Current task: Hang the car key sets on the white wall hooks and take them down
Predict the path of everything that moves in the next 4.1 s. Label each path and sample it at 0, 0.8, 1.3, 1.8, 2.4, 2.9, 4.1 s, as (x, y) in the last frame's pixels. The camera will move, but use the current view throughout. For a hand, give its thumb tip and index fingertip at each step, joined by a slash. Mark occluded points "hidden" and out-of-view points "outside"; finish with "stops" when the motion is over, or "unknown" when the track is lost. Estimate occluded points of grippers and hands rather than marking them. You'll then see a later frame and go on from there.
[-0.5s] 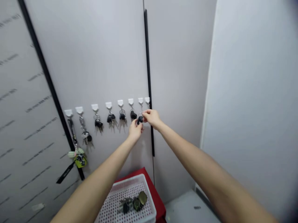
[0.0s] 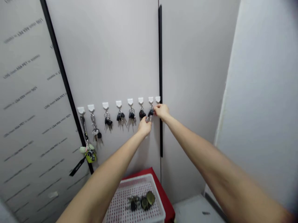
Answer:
key bunch with brass-colored fobs: (144, 201) (137, 201) (138, 201) (139, 201) (147, 160) (159, 140) (159, 117)
left hand: (150, 122)/(147, 116) (139, 205)/(139, 198) (148, 201)/(146, 202) (140, 200)/(137, 201) (145, 153)/(142, 157) (156, 128)/(155, 130) (144, 135)/(145, 130)
right hand: (155, 107)/(153, 108) (143, 209)/(143, 201) unknown

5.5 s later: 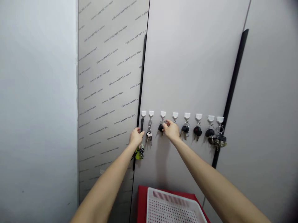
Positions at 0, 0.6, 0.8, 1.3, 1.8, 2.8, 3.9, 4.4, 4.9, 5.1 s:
key set with black strap and green charms: (140, 151) (147, 149) (159, 189) (164, 218) (159, 218) stops
key set with silver clip: (149, 133) (149, 133) (149, 133) (149, 133) (151, 133) (155, 130) (181, 201) outside outside outside
black-headed key set: (162, 128) (162, 138) (166, 175) (167, 210) hidden hidden hidden hidden hidden hidden
key set with several small black heads: (174, 128) (174, 128) (174, 128) (174, 128) (174, 128) (178, 120) (189, 193) (192, 215) (185, 208) (185, 208)
left hand: (144, 132)/(141, 129) (154, 130)/(152, 135) (161, 163)/(160, 170) (161, 199)/(163, 201) (153, 131)/(148, 128) (154, 122)/(154, 125) (177, 190)/(178, 194) (183, 200)/(183, 201) (191, 131)/(186, 129) (190, 128)/(188, 128)
right hand: (164, 124)/(163, 121) (166, 133)/(166, 135) (169, 169)/(169, 172) (182, 221)/outside (177, 130)/(180, 126) (181, 116)/(183, 117) (193, 188)/(189, 189) (199, 216)/(193, 213) (201, 130)/(202, 128) (205, 127)/(204, 128)

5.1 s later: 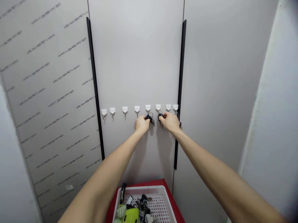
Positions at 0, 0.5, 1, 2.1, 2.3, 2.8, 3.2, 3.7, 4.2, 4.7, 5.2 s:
black and silver key set: (150, 119) (151, 146) (152, 202) hidden hidden hidden hidden hidden hidden hidden hidden
key set with large black fob: (161, 118) (159, 149) (158, 205) hidden hidden hidden hidden hidden hidden hidden hidden
small black car key set: (168, 121) (168, 121) (168, 121) (171, 112) (172, 106) (152, 159) (142, 196) (141, 202) hidden hidden hidden
key bunch with brass-colored fobs: (180, 125) (180, 125) (180, 125) (177, 123) (180, 118) (165, 166) (154, 205) (150, 212) (154, 208) stops
left hand: (148, 120)/(147, 121) (149, 148)/(149, 148) (148, 201)/(149, 200) (174, 113)/(170, 115) (174, 107)/(169, 110) (153, 162)/(150, 162) (140, 198)/(138, 194) (138, 196)/(136, 193) (118, 132)/(122, 153) (123, 168)/(121, 183) (118, 211)/(119, 211)
right hand: (160, 117)/(161, 117) (158, 150)/(158, 152) (162, 203)/(158, 203) (183, 111)/(181, 113) (185, 103)/(183, 105) (167, 148)/(167, 149) (153, 191)/(153, 195) (150, 205)/(153, 212) (139, 131)/(136, 149) (125, 169)/(130, 182) (121, 196)/(123, 198)

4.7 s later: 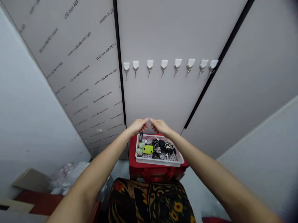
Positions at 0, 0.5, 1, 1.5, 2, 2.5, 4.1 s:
key set with black strap and green charms: (145, 149) (145, 149) (147, 148) (131, 117) (127, 107) (126, 104) hidden
left hand: (149, 117)/(147, 127) (142, 144)/(142, 144) (142, 140)/(142, 136) (134, 98)/(133, 96) (129, 89)/(129, 89) (127, 87)/(128, 85) unknown
right hand: (151, 119)/(154, 128) (143, 137)/(144, 139) (141, 131)/(143, 134) (129, 87)/(131, 88) (123, 79)/(125, 81) (119, 75)/(122, 77) (155, 138)/(152, 138)

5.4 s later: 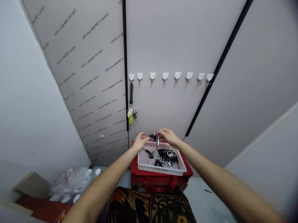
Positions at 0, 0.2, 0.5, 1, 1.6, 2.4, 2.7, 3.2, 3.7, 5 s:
key set with silver clip: (155, 138) (153, 133) (150, 128) (149, 125) (140, 96) (139, 99) stops
black-headed key set: (149, 154) (149, 154) (149, 154) (149, 154) (149, 154) (149, 154) (151, 154) (152, 148) (152, 92) (151, 92)
left hand: (150, 139)/(148, 135) (153, 139)/(153, 143) (148, 129)/(147, 130) (146, 112)/(147, 110) (138, 99)/(139, 95) (141, 131)/(141, 127) (146, 146)/(148, 142) (150, 149)/(151, 141) unknown
right hand: (159, 132)/(159, 134) (158, 129)/(158, 131) (153, 128)/(155, 130) (145, 115)/(143, 118) (137, 86)/(136, 90) (154, 152)/(153, 152) (154, 149)/(153, 150) (154, 143)/(152, 146) (155, 86)/(154, 87) (165, 149)/(165, 152)

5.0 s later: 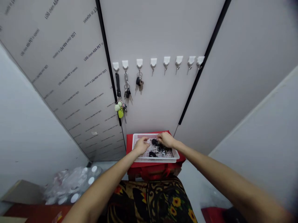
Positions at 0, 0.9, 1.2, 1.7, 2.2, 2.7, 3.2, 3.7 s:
small black car key set: (156, 142) (152, 75) (152, 79) stops
key bunch with brass-colored fobs: (163, 144) (163, 144) (163, 144) (163, 144) (164, 145) (163, 141) (162, 125) (165, 81)
left hand: (149, 145)/(149, 139) (151, 86)/(149, 76) (150, 93)/(148, 85) (158, 146)/(159, 140) (157, 151)/(157, 146) (159, 147)/(157, 138) (163, 128)/(164, 126) (166, 85)/(163, 83)
right hand: (158, 140)/(158, 142) (154, 69)/(154, 72) (157, 74)/(156, 76) (165, 143)/(162, 141) (169, 144)/(164, 145) (166, 137)/(166, 138) (166, 114)/(167, 115) (170, 68)/(170, 68)

